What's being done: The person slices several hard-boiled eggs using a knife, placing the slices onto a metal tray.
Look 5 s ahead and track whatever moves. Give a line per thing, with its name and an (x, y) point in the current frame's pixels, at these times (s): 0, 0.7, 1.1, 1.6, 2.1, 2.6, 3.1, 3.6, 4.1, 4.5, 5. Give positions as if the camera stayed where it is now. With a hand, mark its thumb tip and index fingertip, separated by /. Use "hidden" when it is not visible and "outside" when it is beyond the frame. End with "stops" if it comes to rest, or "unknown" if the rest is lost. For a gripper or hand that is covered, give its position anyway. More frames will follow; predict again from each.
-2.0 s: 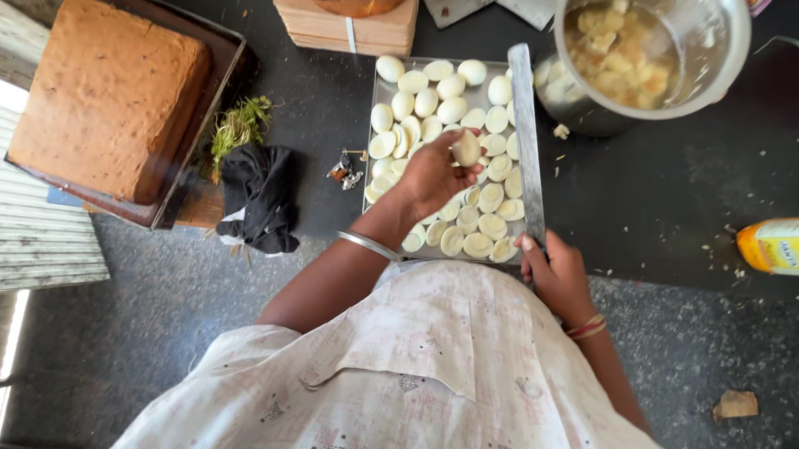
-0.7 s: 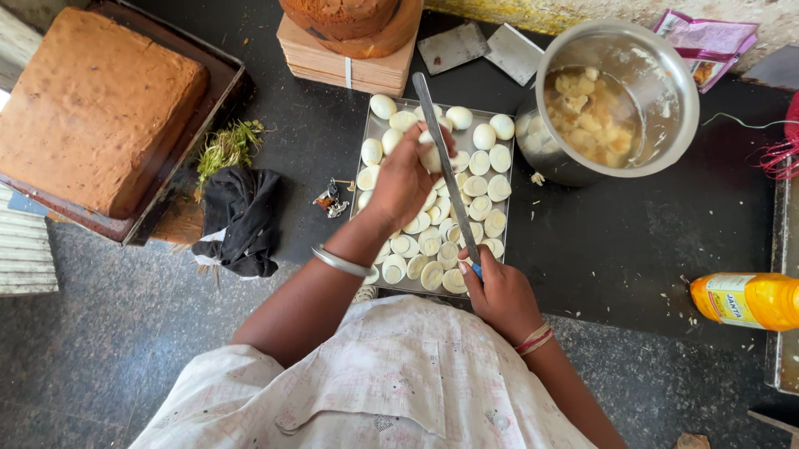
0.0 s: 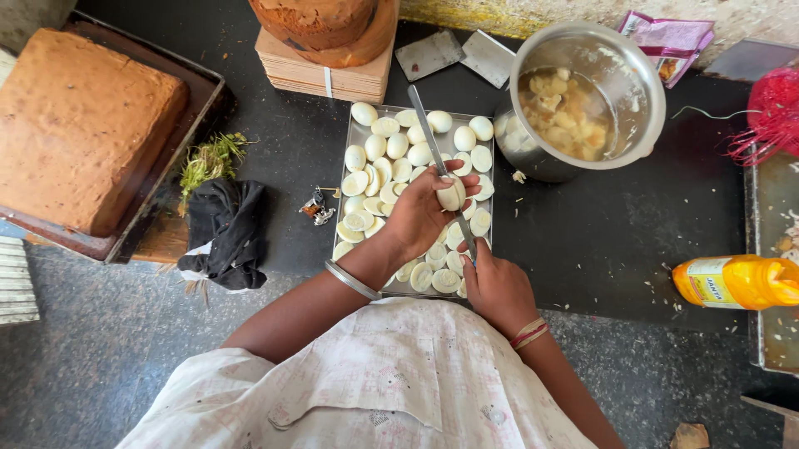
long knife with blue handle: (449, 190) (498, 183) (519, 196) (533, 206) (536, 210) (527, 208) (497, 190) (445, 139) (453, 176) (454, 175) (446, 171)
peeled hard-boiled egg: (451, 192) (433, 183) (461, 110) (468, 96) (455, 108) (454, 108) hidden hidden hidden hidden hidden
peeled hard-boiled egg: (438, 121) (438, 121) hidden hidden hidden hidden (439, 164) (434, 163) (430, 145) (453, 205) (454, 205)
left hand: (442, 184)/(459, 166) (437, 178)/(448, 171) (460, 129)/(467, 117) (468, 103)/(461, 89) (461, 111)/(453, 92) (441, 118)/(451, 96) (438, 148)/(455, 146) (432, 153)/(444, 136) (427, 134)/(444, 122) (448, 196)/(462, 187) (444, 186)/(464, 182)
right hand: (463, 259)/(469, 245) (488, 252)/(482, 246) (507, 261)/(499, 253) (520, 268)/(512, 262) (522, 275)/(514, 268) (515, 275)/(509, 268) (492, 258)/(483, 251) (449, 219)/(449, 217) (458, 253)/(454, 245) (458, 246)/(466, 252) (456, 245)/(468, 241)

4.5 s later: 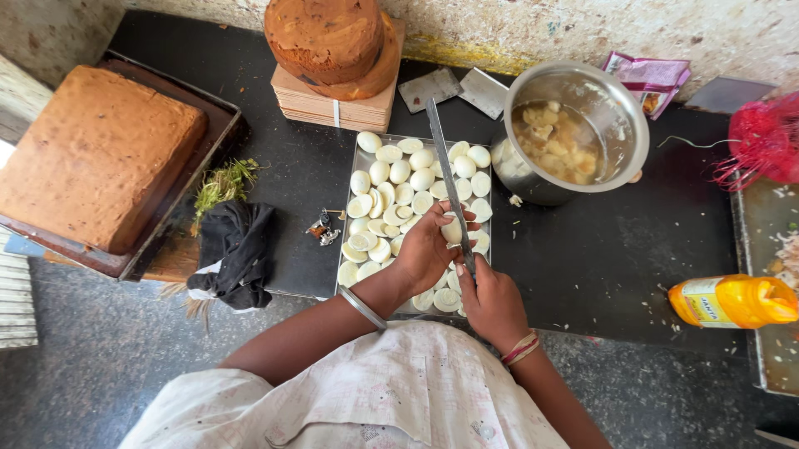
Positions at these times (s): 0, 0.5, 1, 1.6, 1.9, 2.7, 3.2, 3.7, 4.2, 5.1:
long knife with blue handle: (453, 200) (446, 197) (447, 207) (482, 196) (474, 198) (487, 218) (516, 207) (527, 212) (535, 229) (520, 222)
peeled hard-boiled egg: (452, 227) (452, 227) (454, 228) (439, 227) (431, 227) (422, 184) (450, 151) (458, 151) hidden hidden
left hand: (447, 220)/(461, 211) (444, 210)/(463, 207) (444, 212)/(463, 208) (424, 210)/(451, 204) (422, 219)/(441, 205) (423, 182)/(426, 171) (458, 133)/(461, 137) (458, 151)/(452, 135) (476, 239)/(473, 217) (408, 160)/(407, 144)
right hand: (458, 268)/(465, 274) (456, 267)/(467, 264) (456, 268)/(467, 263) (480, 259)/(478, 255) (472, 261)/(473, 258) (486, 278)/(484, 276) (508, 274)/(500, 270) (518, 278)/(510, 274) (523, 292)/(516, 289) (509, 284)/(501, 278)

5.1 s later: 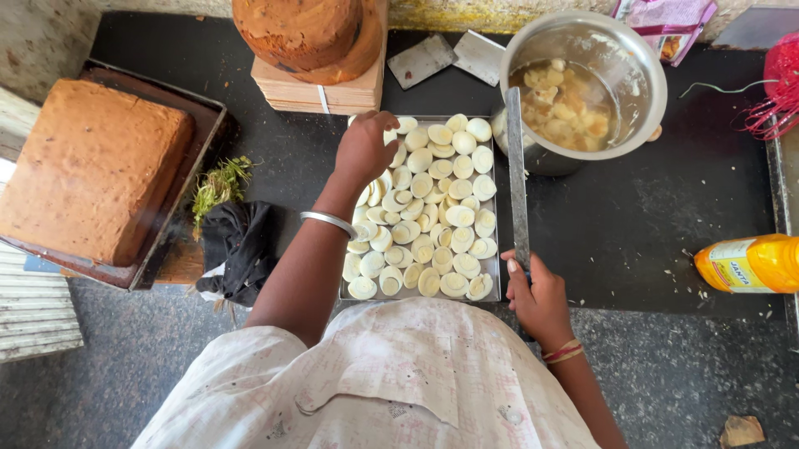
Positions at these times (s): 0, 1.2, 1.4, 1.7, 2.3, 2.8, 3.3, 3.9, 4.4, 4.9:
long knife with blue handle: (518, 197) (491, 198) (462, 189) (437, 153) (451, 165) (468, 177) (464, 181) (460, 183) (458, 184) (453, 185)
peeled hard-boiled egg: (416, 138) (408, 183) (424, 201) (428, 208) (448, 219) (460, 219) stops
left hand: (398, 144)/(396, 127) (404, 174)/(420, 162) (425, 201)/(433, 184) (428, 214)/(437, 192) (457, 235)/(456, 203) (474, 251)/(479, 202) (486, 228)/(469, 189) (481, 233)/(459, 184) (480, 231)/(458, 182) (478, 223)/(463, 192)
right hand: (510, 263)/(503, 257) (495, 265)/(486, 260) (475, 259)/(465, 254) (447, 236)/(440, 230) (459, 254)/(461, 250) (472, 259)/(476, 245) (469, 261)/(477, 258) (465, 262)/(472, 258) (464, 262)/(473, 258) (464, 261)/(466, 255)

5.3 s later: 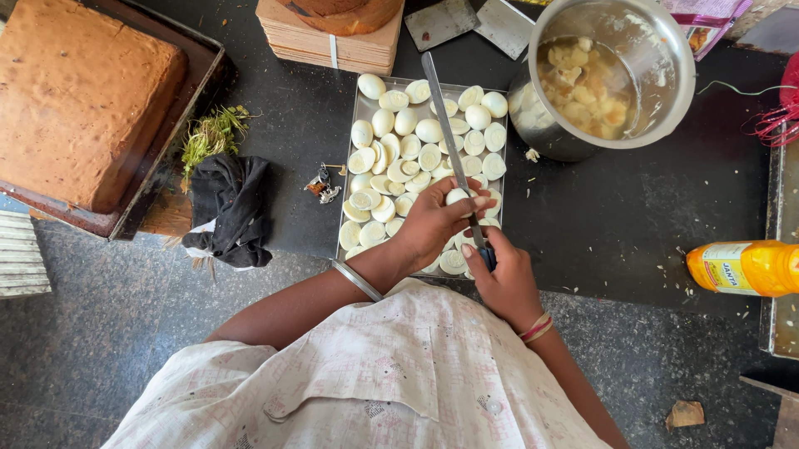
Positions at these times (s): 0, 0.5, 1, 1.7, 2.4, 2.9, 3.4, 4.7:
long knife with blue handle: (458, 168) (445, 180) (442, 184) (446, 172) (500, 157) (503, 154) (525, 166) (526, 177)
peeled hard-boiled egg: (459, 201) (446, 190) (450, 200) (452, 199) (447, 188) (418, 109) (405, 91) hidden
left hand: (479, 199)/(479, 189) (442, 169)/(460, 171) (430, 160)/(459, 169) (427, 160)/(461, 169) (436, 188)/(453, 173) (428, 86)/(432, 91) (405, 100)/(401, 84) (422, 109)/(433, 88)
right hand: (466, 247)/(469, 238) (476, 242)/(459, 254) (472, 245)/(460, 258) (478, 240)/(464, 249) (507, 228)/(488, 233) (508, 222)/(489, 228) (526, 230)/(506, 235) (525, 237)/(506, 241)

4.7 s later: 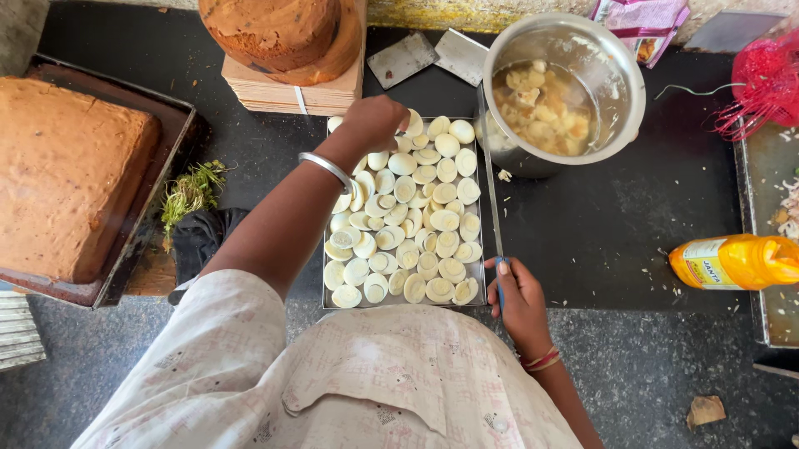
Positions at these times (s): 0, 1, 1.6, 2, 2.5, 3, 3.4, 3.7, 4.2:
long knife with blue handle: (494, 206) (488, 202) (486, 207) (487, 208) (465, 209) (470, 165) (492, 142) (444, 152) (395, 172)
peeled hard-boiled egg: (402, 163) (402, 163) (402, 163) (402, 163) (404, 168) (464, 167) (463, 192) (431, 197) (379, 174)
left hand: (391, 150)/(399, 129) (388, 162)/(400, 144) (395, 156)/(409, 129) (392, 167)/(398, 146) (399, 184)/(400, 160) (454, 167)/(472, 152) (453, 192)/(474, 159) (421, 195)/(444, 164) (366, 175)/(382, 145)
right hand: (501, 264)/(484, 269) (499, 259)/(482, 264) (496, 265)/(479, 268) (497, 269)/(480, 272) (481, 268)/(466, 272) (491, 259)/(476, 260) (492, 255)/(469, 251) (458, 261)/(444, 261) (432, 273)/(420, 277)

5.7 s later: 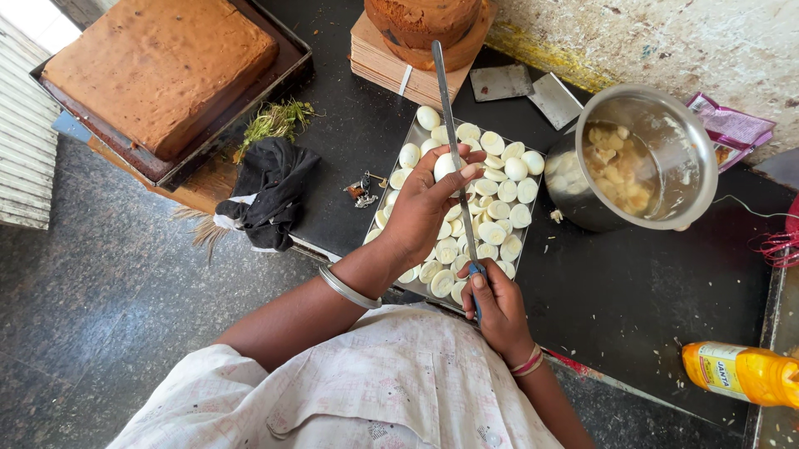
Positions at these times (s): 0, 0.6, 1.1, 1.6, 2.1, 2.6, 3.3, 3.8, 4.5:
long knife with blue handle: (461, 187) (460, 189) (456, 190) (453, 192) (447, 197) (455, 200) (528, 222) (575, 254) (566, 242)
peeled hard-boiled egg: (449, 171) (450, 174) (449, 176) (450, 181) (444, 186) (450, 192) (453, 186) (480, 172) (473, 175)
left hand: (468, 170)/(466, 151) (469, 172)/(469, 152) (463, 172)/(466, 155) (457, 169)/(461, 154) (449, 175)/(449, 157) (456, 174)/(447, 164) (461, 182)/(472, 173) (479, 178)/(481, 173) (463, 181)/(477, 166)
right hand: (474, 273)/(461, 279) (473, 273)/(458, 281) (469, 273)/(455, 281) (468, 271)/(456, 279) (464, 268)/(453, 279) (472, 267)/(458, 277) (523, 287)/(502, 289) (559, 313)/(535, 310) (552, 299)/(530, 300)

